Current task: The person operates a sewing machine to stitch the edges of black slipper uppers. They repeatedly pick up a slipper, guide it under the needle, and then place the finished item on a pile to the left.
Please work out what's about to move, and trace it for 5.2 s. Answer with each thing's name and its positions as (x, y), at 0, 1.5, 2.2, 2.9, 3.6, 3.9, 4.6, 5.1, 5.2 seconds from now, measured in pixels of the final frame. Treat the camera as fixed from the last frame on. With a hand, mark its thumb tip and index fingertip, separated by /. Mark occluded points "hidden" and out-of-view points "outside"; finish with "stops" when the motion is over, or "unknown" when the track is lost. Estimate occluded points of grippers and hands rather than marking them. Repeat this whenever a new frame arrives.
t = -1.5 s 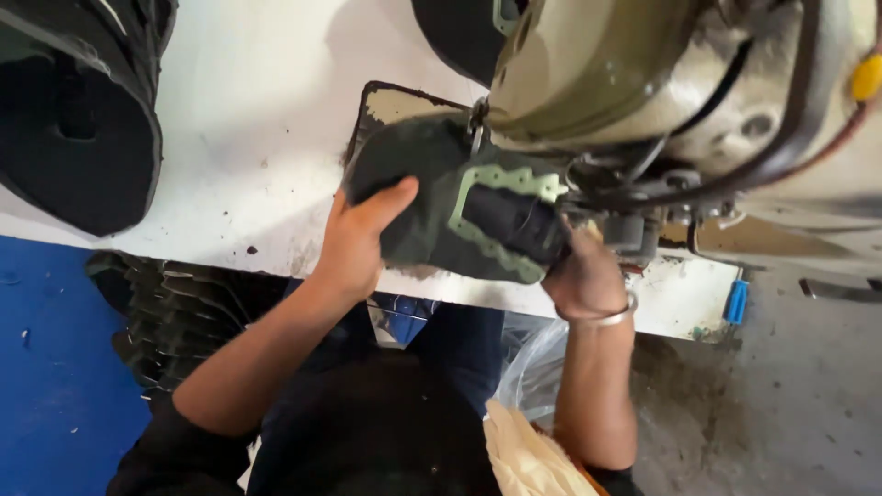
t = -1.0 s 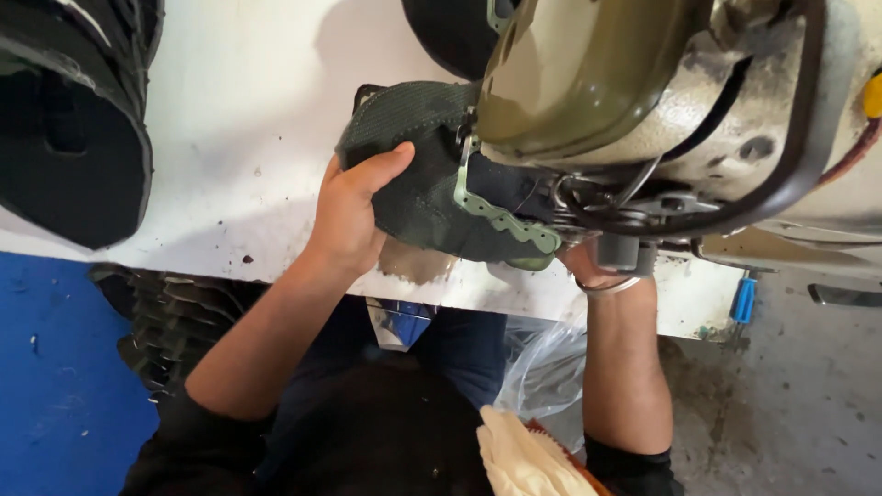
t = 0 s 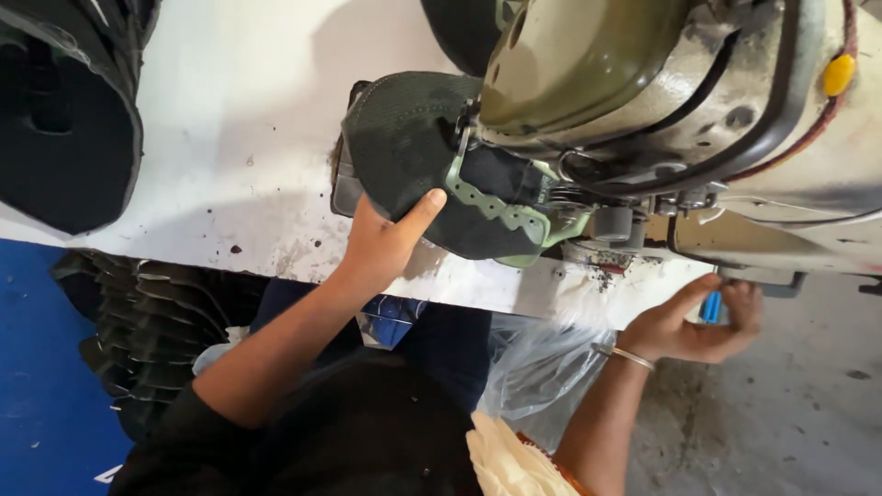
black shoe upper with green trim: (441, 168) (490, 136) (426, 34) stops
black shoe upper with green trim: hidden hidden hidden hidden (101, 216) (344, 269) (366, 278) (380, 284) (379, 282)
black padded shoe tongue: hidden hidden hidden (554, 197) (531, 287) (507, 289) (443, 299) (426, 299) (426, 299)
left hand: (437, 197)/(438, 182) (455, 114)/(454, 102) (423, 49)/(435, 42) (306, 186)/(285, 168) (26, 302)/(3, 278) (246, 276)/(259, 254) (318, 287)/(350, 263) (333, 287)/(361, 268) (330, 281)/(358, 263)

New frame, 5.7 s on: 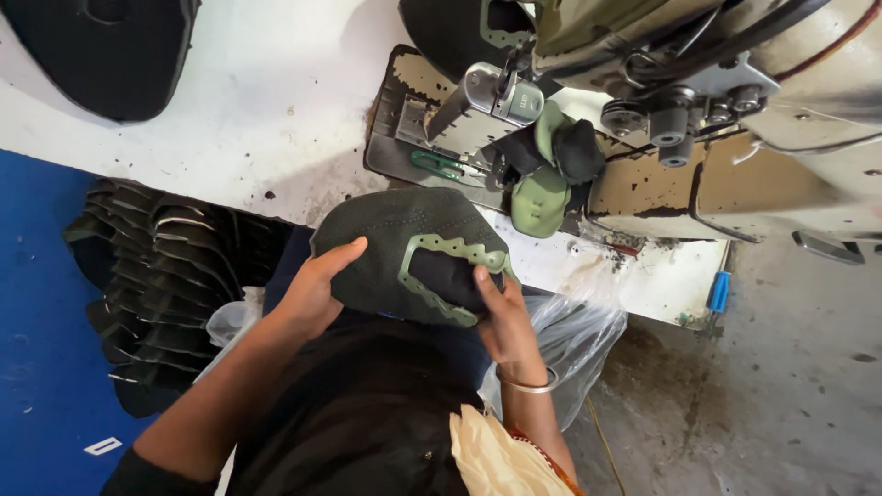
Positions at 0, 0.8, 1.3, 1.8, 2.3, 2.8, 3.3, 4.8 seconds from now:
black shoe upper with green trim: (407, 256) (484, 205) (524, 188) (532, 89) (528, 91) (540, 86) (543, 79) (554, 70)
black padded shoe tongue: (448, 278) (509, 259) (538, 257) (538, 160) (533, 158) (539, 148) (540, 143) hidden
left hand: (359, 243)/(386, 231) (411, 214)/(430, 199) (448, 206)/(459, 188) (455, 98)/(462, 83) (468, 155)/(466, 125) (480, 160)/(480, 150) (478, 158)/(476, 144) (487, 97)/(492, 106)
right hand: (479, 271)/(466, 250) (552, 248)/(541, 227) (581, 245)/(563, 236) (595, 166)/(571, 145) (597, 173)/(576, 158) (755, 270)/(763, 279) (765, 253)/(791, 278) outside

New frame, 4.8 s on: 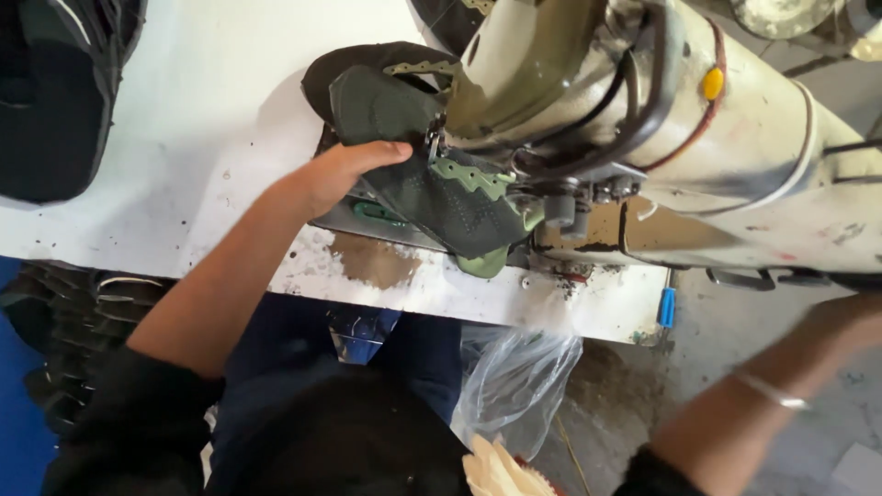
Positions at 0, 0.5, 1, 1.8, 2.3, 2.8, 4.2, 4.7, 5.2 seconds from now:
black shoe upper with green trim: (425, 163) (391, 78) (401, 50) (375, 82) stops
black shoe upper with green trim: hidden hidden hidden (32, 93) (30, 173) (344, 290) (353, 306) stops
black padded shoe tongue: hidden hidden hidden (545, 207) (492, 296) (458, 315) (403, 319) stops
left hand: (406, 149)/(418, 151) (396, 86)/(413, 104) (389, 76)/(387, 50) (155, 182)/(29, 141) outside (262, 283)/(273, 268) (309, 306)/(340, 294) (312, 308)/(334, 284) (312, 305)/(332, 283)

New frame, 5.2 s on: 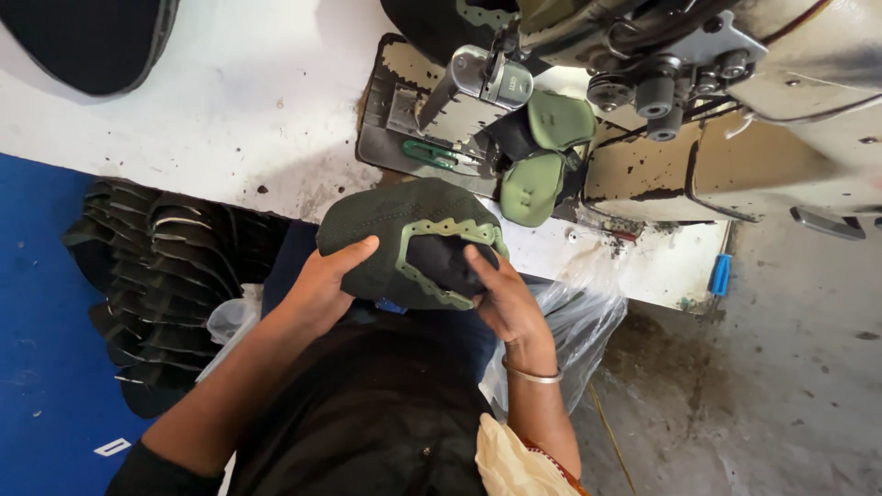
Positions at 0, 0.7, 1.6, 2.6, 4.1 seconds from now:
black shoe upper with green trim: (407, 245) (488, 129) (483, 92) (496, 79) (517, 59)
black padded shoe tongue: (449, 266) (535, 168) (535, 131) (542, 108) hidden
left hand: (371, 243)/(389, 225) (459, 123)/(467, 107) (477, 145)/(477, 128) (481, 120)/(470, 86) (483, 60)/(493, 74)
right hand: (470, 252)/(456, 236) (601, 157)/(567, 144) (663, 184)/(675, 171) (780, 225)/(809, 216) (846, 239)/outside

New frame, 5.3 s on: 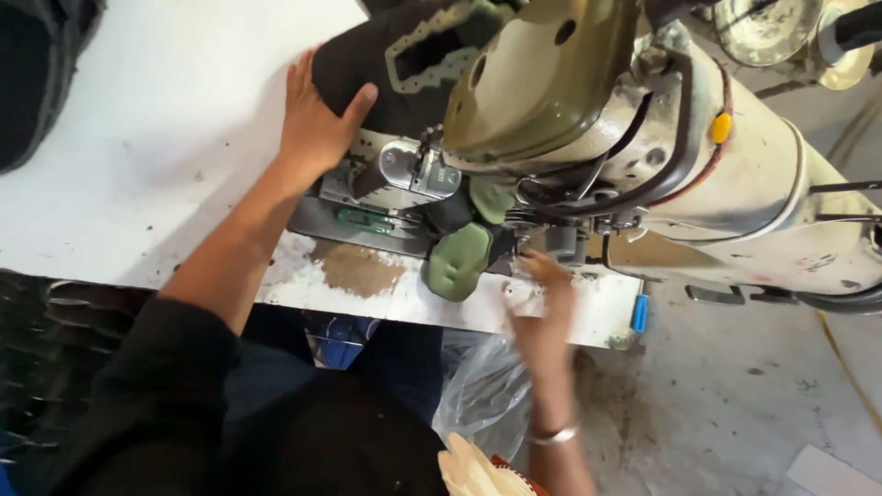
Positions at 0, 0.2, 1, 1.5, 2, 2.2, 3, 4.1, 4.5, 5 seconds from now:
black shoe upper with green trim: (397, 69) (372, 79) stops
black shoe upper with green trim: hidden hidden outside (159, 209) (320, 295) (327, 301) (333, 310) (347, 313) (401, 225) (400, 187)
black padded shoe tongue: (458, 262) (444, 262) (429, 282) (500, 280) (443, 351) (408, 356) (376, 359) (380, 360) (442, 257) (465, 180)
left hand: (369, 97)/(345, 54) (305, 146)/(279, 119) outside unknown
right hand: (528, 295)/(553, 267) (419, 292)/(446, 250) (418, 288)/(456, 250) (521, 293)/(532, 275) (447, 321)/(458, 299) (416, 323)/(411, 302) (407, 318)/(397, 298) (433, 299)/(402, 295) (504, 235)/(473, 223) (507, 212)/(495, 190)

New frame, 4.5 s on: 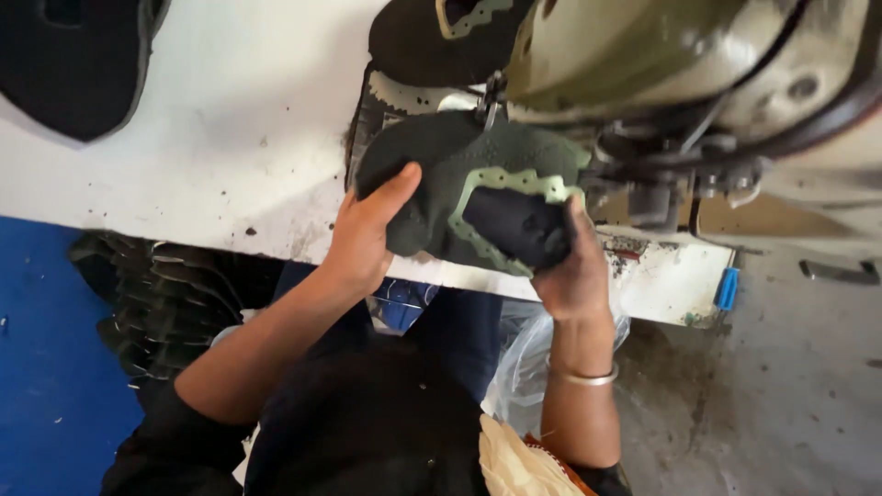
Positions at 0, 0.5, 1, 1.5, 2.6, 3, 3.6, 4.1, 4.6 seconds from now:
black shoe upper with green trim: (462, 190) (460, 150) (452, 140) (461, 133) (480, 111) (474, 110) (492, 120) outside outside
black padded shoe tongue: (515, 227) (524, 174) (515, 163) (520, 149) (533, 130) (538, 123) hidden hidden outside
left hand: (412, 174)/(434, 160) (433, 104)/(448, 91) (463, 178)/(457, 159) (467, 168)/(459, 149) (483, 132)/(473, 94) (477, 134)/(463, 100) (479, 97)/(489, 117) outside (432, 53)/(404, 28)
right hand: (579, 204)/(542, 189) (581, 177)/(567, 151) (664, 229)/(684, 210) (705, 246)/(744, 253) (720, 234)/(766, 252) (876, 255)/outside outside outside (595, 179)/(645, 152)

